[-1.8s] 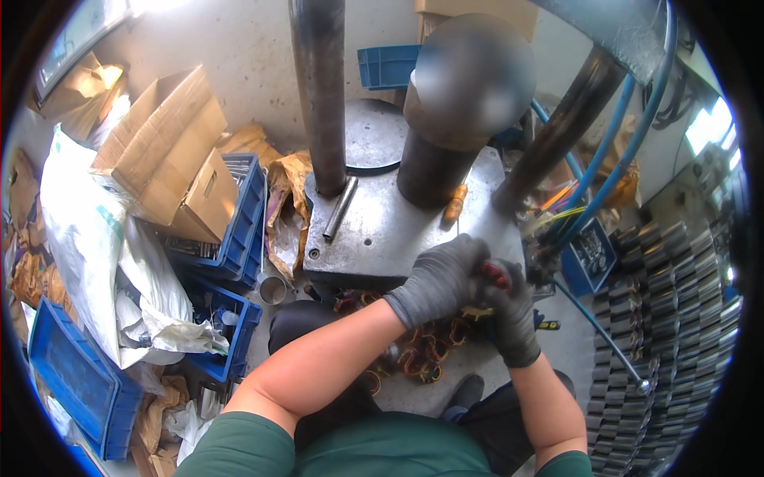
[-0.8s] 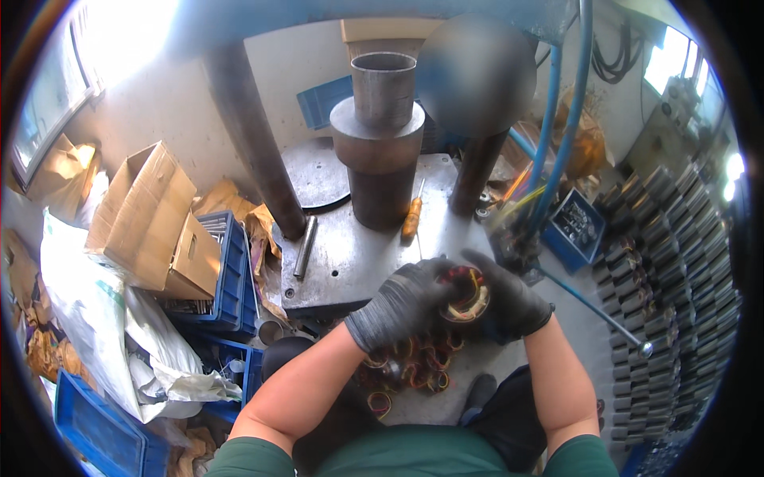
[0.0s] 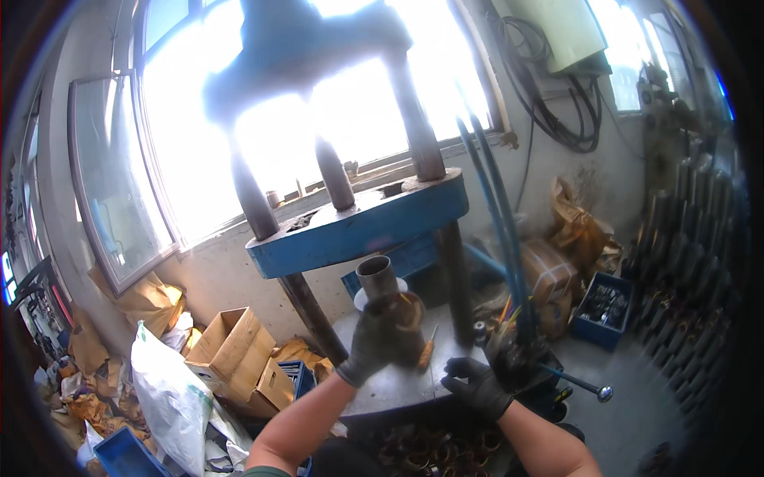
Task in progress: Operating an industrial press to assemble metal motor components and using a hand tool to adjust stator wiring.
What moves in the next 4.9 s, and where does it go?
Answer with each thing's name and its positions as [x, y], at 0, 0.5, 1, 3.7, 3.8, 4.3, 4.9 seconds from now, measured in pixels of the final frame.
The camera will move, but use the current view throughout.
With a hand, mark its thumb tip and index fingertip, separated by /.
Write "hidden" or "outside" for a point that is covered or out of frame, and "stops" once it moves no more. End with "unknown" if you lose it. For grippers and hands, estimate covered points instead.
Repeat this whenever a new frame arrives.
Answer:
stator with red windings and lead wires: [405, 312] [374, 259] stops
shiny steel motor housing: hidden hidden hidden [274, 417] [288, 399] [318, 300] [324, 255]
blue press lever with chrome knob: [571, 378] [571, 378] [571, 378] hidden hidden [576, 301] [566, 306]
left hand: [413, 329]/[408, 305] [385, 258]/[373, 247] [380, 267]/[373, 257] [257, 421]/[272, 408] [267, 402]/[287, 388] [307, 303]/[319, 292] [322, 248]/[313, 246]
right hand: [443, 383]/[448, 365] [428, 424]/[430, 419] [439, 428]/[427, 425] unknown

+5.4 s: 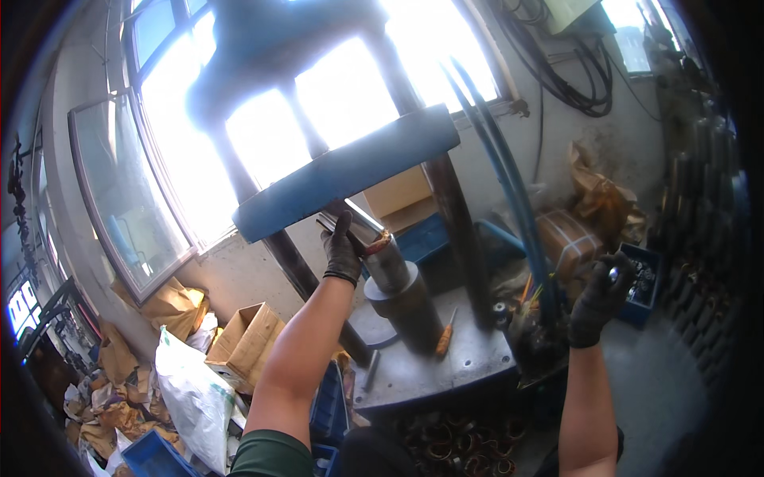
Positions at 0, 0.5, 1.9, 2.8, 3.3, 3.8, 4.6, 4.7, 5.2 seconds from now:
shiny steel motor housing: [351, 224] [361, 214] [374, 221] [376, 215] [375, 219] [374, 220] [376, 229] [377, 230] [379, 239]
blue press lever with chrome knob: [592, 284] [585, 267] [588, 380] [588, 383] [570, 383] [566, 337] [585, 385] stops
left hand: [346, 213]/[340, 214] [365, 205]/[346, 199] [392, 247]/[382, 240] [403, 249]/[376, 244] [401, 249]/[377, 238] [396, 247]/[373, 233] [401, 252]/[368, 237] [400, 252]/[370, 238] [391, 249]/[379, 242]
right hand: [603, 264]/[608, 257] [613, 254]/[612, 250] [606, 433]/[613, 424] [604, 425]/[619, 426] [593, 420]/[593, 405] [597, 274]/[594, 262] [600, 434]/[612, 433] stops

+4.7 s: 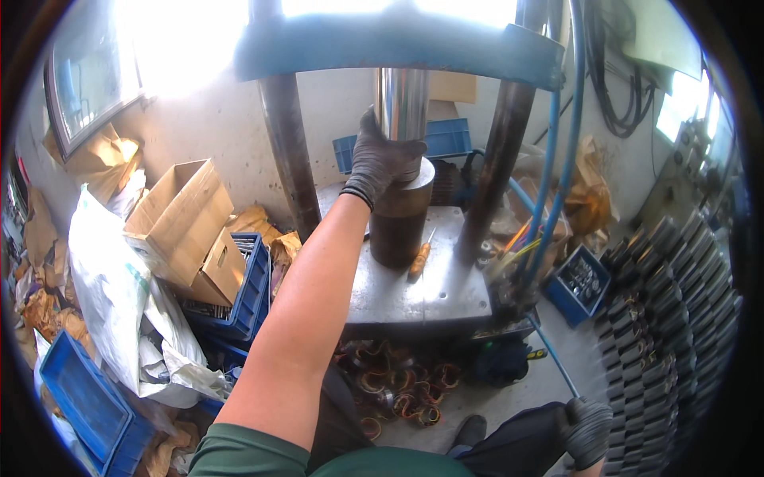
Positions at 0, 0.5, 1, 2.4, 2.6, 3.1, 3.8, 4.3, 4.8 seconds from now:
shiny steel motor housing: [401, 106] [401, 117] [402, 125] [406, 137] [406, 135] [408, 137] [408, 136] [404, 138] [384, 243]
blue press lever with chrome knob: [556, 363] [556, 358] [558, 359] [562, 359] [562, 358] [564, 357] [566, 342] [580, 284] hidden
left hand: [421, 142]/[385, 112] [414, 134]/[395, 121] [420, 136]/[393, 122] [419, 147]/[387, 135] [420, 146]/[388, 135] [425, 148]/[389, 137] [424, 148]/[390, 134] [423, 143]/[376, 118] [404, 254]/[387, 219]
right hand: [561, 413]/[571, 416] [562, 412]/[573, 414] [565, 411]/[576, 412] [571, 412]/[571, 405] [572, 413]/[571, 408] [576, 408]/[574, 403] [603, 365]/[600, 356] [608, 211]/[627, 187] [617, 288]/[626, 272]

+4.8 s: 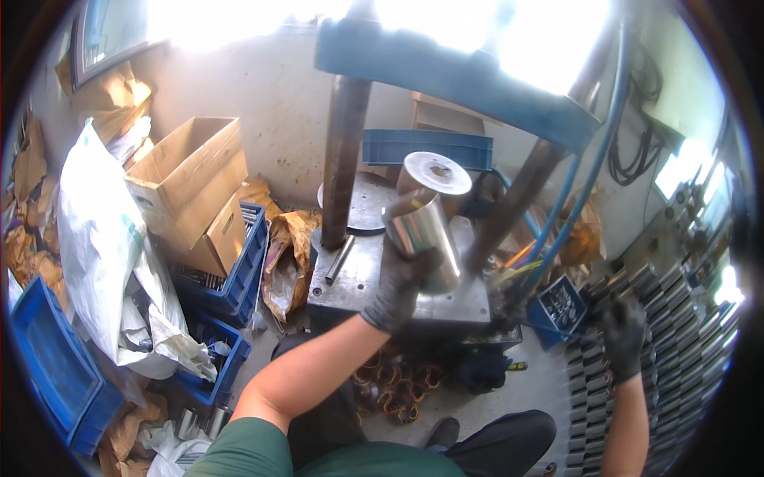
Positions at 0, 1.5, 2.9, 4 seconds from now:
dull steel guide sleeve: hidden [382, 245] [451, 159] [451, 159]
shiny steel motor housing: [423, 241] [434, 301] [444, 385] [478, 448]
left hand: [444, 254]/[426, 220] [398, 247]/[385, 230] [474, 350]/[482, 336] [378, 301]/[383, 273]
right hand: [606, 314]/[615, 303] [433, 323]/[463, 284] [473, 376]/[466, 367] [484, 452]/[477, 456]

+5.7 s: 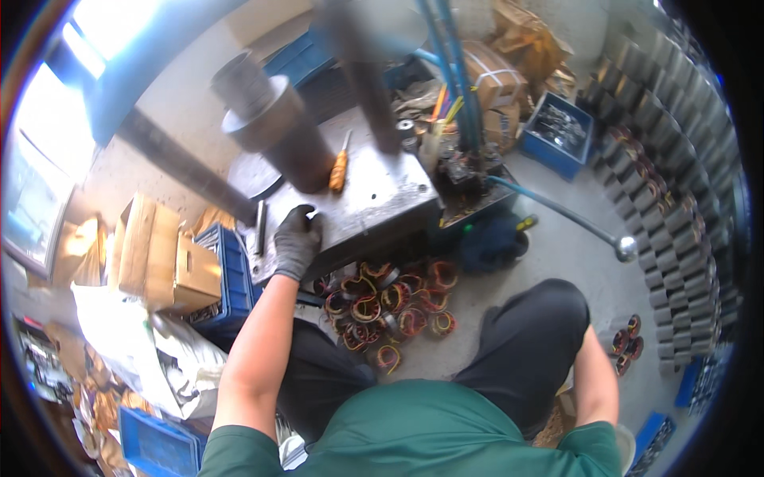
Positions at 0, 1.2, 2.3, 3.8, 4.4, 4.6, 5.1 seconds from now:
stator with red windings and lead wires: hidden hidden [390, 221] [352, 206] [343, 198] [348, 197] [349, 196]
left hand: [319, 216]/[311, 208] [322, 217]/[314, 212] [367, 222]/[387, 214] [322, 210]/[372, 195] [309, 209]/[363, 185] [310, 199]/[360, 187] [306, 197]/[356, 189]
right hand: [550, 295]/[547, 287] [363, 297]/[346, 286] [391, 183]/[394, 155] [373, 206]/[376, 177] [382, 194]/[377, 177] stops

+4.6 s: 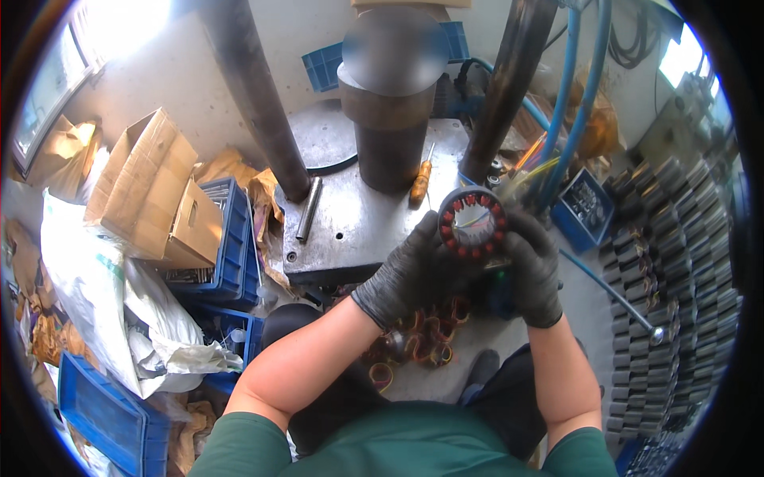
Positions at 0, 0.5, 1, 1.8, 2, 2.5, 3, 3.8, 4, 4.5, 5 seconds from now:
stator with red windings and lead wires: [473, 223] [469, 221] [452, 227] [390, 190] [393, 182] [402, 197] [409, 199] [417, 206] [419, 207] [421, 213] [399, 209]
thin metal pick tool: hidden hidden [461, 189] [481, 214] [486, 219] [470, 242] [464, 227] [464, 232] [459, 235] [455, 249] [455, 267]
left hand: [436, 209]/[480, 216] [430, 204]/[468, 214] [422, 205]/[475, 216] [332, 179]/[404, 173] [340, 178]/[405, 169] [357, 188]/[420, 186] [366, 186]/[429, 185] [377, 185]/[433, 195] [381, 185]/[433, 196] [375, 190]/[436, 205] [363, 192]/[412, 199]
right hand: [509, 236]/[503, 214] [504, 236]/[497, 214] [486, 243]/[483, 218] [444, 259]/[437, 239] [485, 222]/[485, 213] [477, 249]/[474, 239] [473, 237]/[468, 229] [478, 239]/[471, 229] [472, 246]/[465, 239] [463, 257]/[460, 251] [478, 286]/[472, 277]

